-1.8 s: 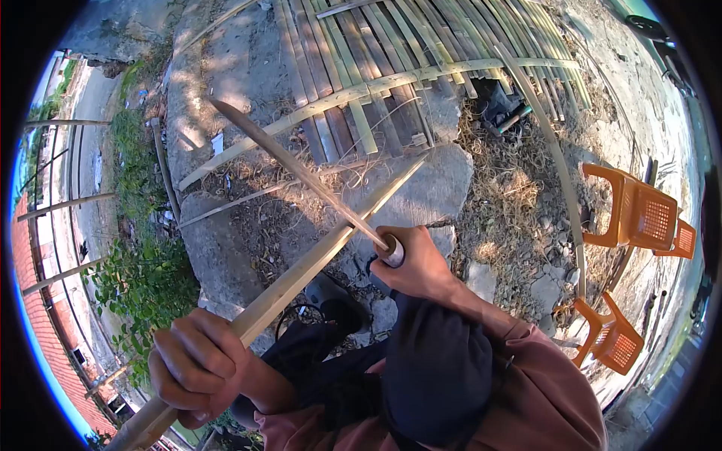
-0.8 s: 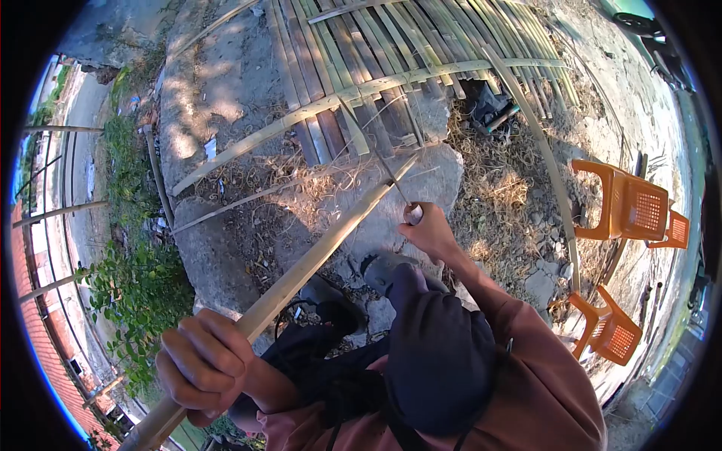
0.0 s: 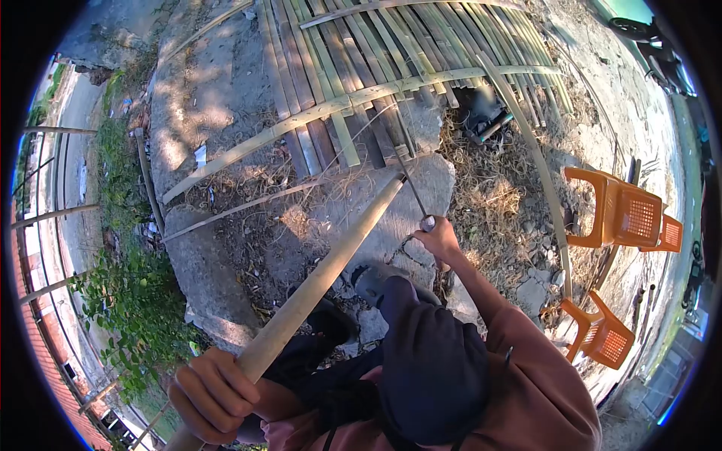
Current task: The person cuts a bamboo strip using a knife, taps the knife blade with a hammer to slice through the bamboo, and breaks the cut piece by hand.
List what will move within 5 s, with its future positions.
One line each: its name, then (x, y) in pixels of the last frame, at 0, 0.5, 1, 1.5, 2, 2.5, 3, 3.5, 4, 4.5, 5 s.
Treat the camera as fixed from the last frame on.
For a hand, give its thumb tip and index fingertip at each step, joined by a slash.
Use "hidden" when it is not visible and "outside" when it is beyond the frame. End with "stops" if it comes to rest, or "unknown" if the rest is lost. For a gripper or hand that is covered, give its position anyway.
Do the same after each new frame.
split bamboo strip: (307, 295) (288, 288) (294, 309) (279, 316) (285, 321) (285, 316) (305, 310) (302, 304) (281, 297) (301, 269) (294, 290)
machete knife: (406, 176) (358, 189) (352, 178) (311, 193) (369, 168) (390, 175) (415, 207) (428, 211) (445, 222) (441, 232) (441, 232)
left hand: outside/(227, 427) (199, 426)/(200, 406) (229, 442)/(219, 423) (214, 428)/(205, 410) (224, 435)/(218, 418) (221, 434)/(213, 417) (200, 434)/(199, 419) (205, 429)/(197, 415) (177, 397)/(182, 388) (146, 329)/(152, 329) (149, 335)/(157, 335)
right hand: (416, 232)/(422, 227) (400, 260)/(403, 247) (384, 250)/(389, 241) (369, 263)/(371, 250) (398, 231)/(405, 223) (411, 231)/(416, 222) (435, 260)/(442, 253) (434, 261)/(442, 257) (455, 264)/(463, 253) (477, 220)/(481, 205) (484, 199)/(481, 184)

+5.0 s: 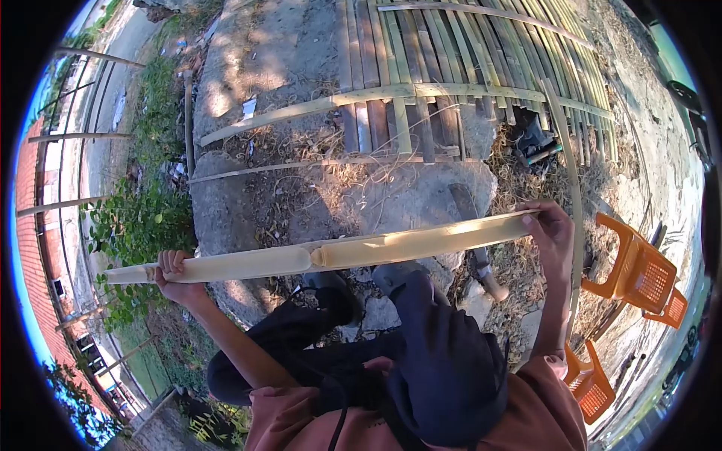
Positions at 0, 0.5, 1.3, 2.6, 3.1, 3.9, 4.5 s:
split bamboo strip: (327, 256) (321, 262) (309, 269) (277, 278) (263, 246) (272, 236) (279, 237)
left hand: (155, 268)/(163, 270) (145, 260)/(153, 264) (136, 294)/(145, 288) (141, 291)/(142, 290) (152, 224)/(168, 222) (167, 212)/(184, 215) (158, 215)/(176, 219)
right hand: (527, 216)/(528, 202) (524, 230)/(524, 221) (525, 228)/(529, 219) (446, 271)/(450, 221) (398, 258)/(399, 249) (413, 240)/(416, 254) (401, 231)/(406, 249)

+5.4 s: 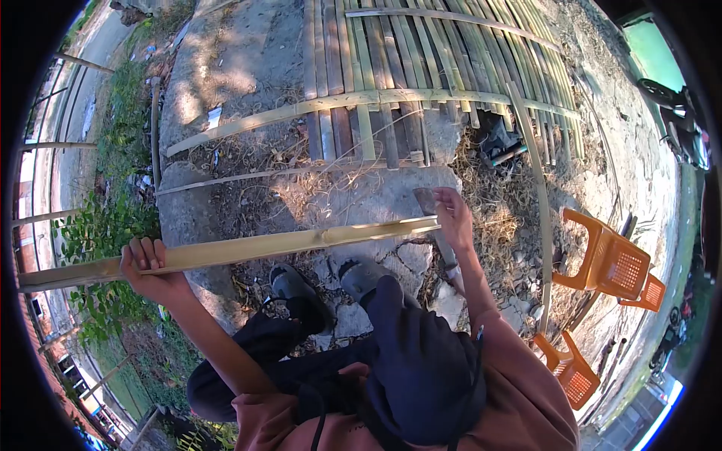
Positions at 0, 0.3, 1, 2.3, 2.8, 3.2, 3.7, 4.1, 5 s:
split bamboo strip: (248, 248) (243, 255) (165, 280) (240, 280) (313, 214) (322, 233) (328, 242) (331, 255) (332, 257)
machete knife: (441, 241) (442, 238) (444, 238) (418, 220) (434, 187) (421, 184) (412, 186) (405, 187) (404, 184)
left hand: (124, 246)/(135, 261) (106, 273)/(113, 280) (92, 333)/(94, 333) (119, 328)/(122, 327) (327, 223)/(298, 205) (336, 240)/(303, 230) (341, 250)/(308, 239) (348, 260)/(315, 251) (349, 268)/(317, 254)
right hand: (438, 200)/(438, 189) (449, 257)/(464, 240) (449, 279)/(462, 265) (441, 281)/(452, 261) (429, 262)/(439, 254) (424, 249)/(432, 243) (418, 258)/(423, 251) stops

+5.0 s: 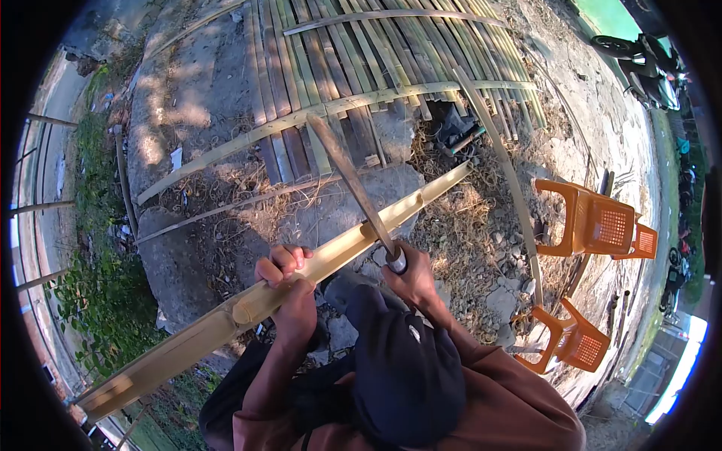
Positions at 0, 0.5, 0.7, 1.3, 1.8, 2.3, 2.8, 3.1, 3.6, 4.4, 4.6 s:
machete knife: (359, 192) (390, 183) (382, 187) (358, 197) (434, 196) (374, 188) (401, 177) (372, 186) (383, 182) (382, 184) (418, 179)
left hand: (313, 286)/(279, 278) (308, 284)/(273, 279) (314, 283)/(281, 279) (307, 284)/(272, 277) (299, 284)/(261, 271) (292, 282)/(257, 269) (296, 285)/(260, 276) (296, 284)/(261, 276) (303, 293)/(267, 284) (296, 297)/(256, 292) (306, 288)/(270, 285)
right hand: (387, 263)/(392, 254) (397, 253)/(402, 247) (395, 258)/(401, 251) (397, 260)/(403, 250) (432, 252)/(437, 250) (390, 257)/(393, 249) (407, 243)/(411, 239) (395, 254)/(399, 246) (406, 250)/(411, 241) (407, 251)/(412, 244) (422, 238)/(425, 236)

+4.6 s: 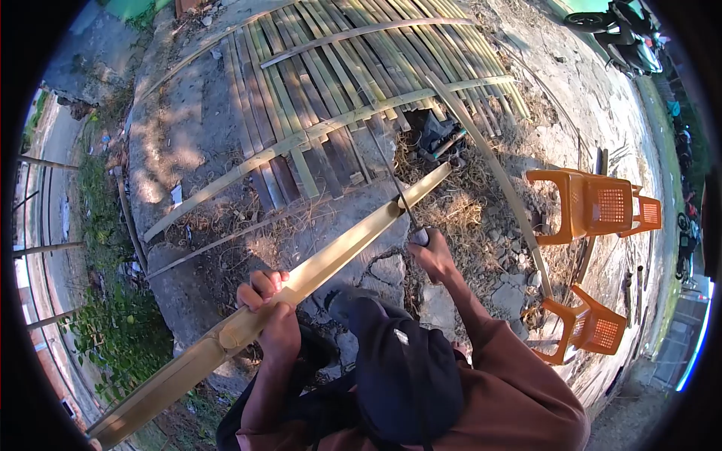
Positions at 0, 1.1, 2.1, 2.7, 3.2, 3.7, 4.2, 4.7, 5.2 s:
split bamboo strip: (287, 293) (300, 306) (284, 305) (289, 308) (287, 311) (271, 317) (275, 320) (266, 315) (268, 312)
machete knife: (399, 189) (398, 188) (345, 213) (349, 218) (347, 220) (402, 205) (399, 181) (404, 188) (386, 196)
left hand: (293, 302)/(261, 301) (303, 315)/(272, 324) (288, 317)/(254, 320) (301, 313)/(265, 327) (297, 317)/(261, 327) (277, 336)/(237, 340) (276, 345)/(239, 343) (258, 340)/(224, 335) (254, 343)/(220, 339)
right hand: (410, 246)/(414, 244) (420, 251)/(425, 247) (386, 288)/(387, 276) (402, 279)/(403, 264) (399, 279)/(404, 270) (419, 271)/(426, 266) (424, 244)/(427, 238) (424, 245)/(428, 243) (417, 256)/(422, 250)

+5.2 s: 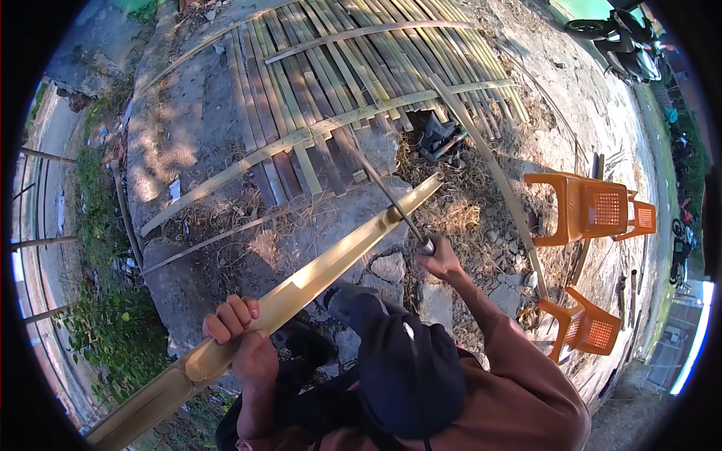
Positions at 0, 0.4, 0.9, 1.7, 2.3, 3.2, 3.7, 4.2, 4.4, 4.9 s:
split bamboo strip: (278, 307) (275, 306) (271, 300) (254, 288) (260, 304) (254, 306) (245, 308) (246, 296) (249, 287) (273, 263)
machete knife: (389, 194) (400, 192) (413, 174) (407, 202) (413, 214) (410, 256) (418, 235) (421, 228) (419, 223) (430, 215)
left hand: (262, 339)/(227, 334) (265, 331)/(229, 332) (259, 323)/(222, 321) (207, 328)/(180, 320) (186, 361)/(163, 354) (174, 362)/(154, 354) (176, 356)/(157, 351) (167, 320)/(166, 326) (173, 311)/(173, 311) (210, 286)/(208, 280)
right hand: (420, 254)/(423, 248) (417, 249)/(421, 245) (426, 232)/(431, 231) (423, 258)/(427, 254) (415, 264)/(421, 263) (424, 298)/(430, 293) (425, 283)/(430, 280) (421, 270)/(431, 266) (423, 274)/(436, 258) (436, 261)/(441, 266)

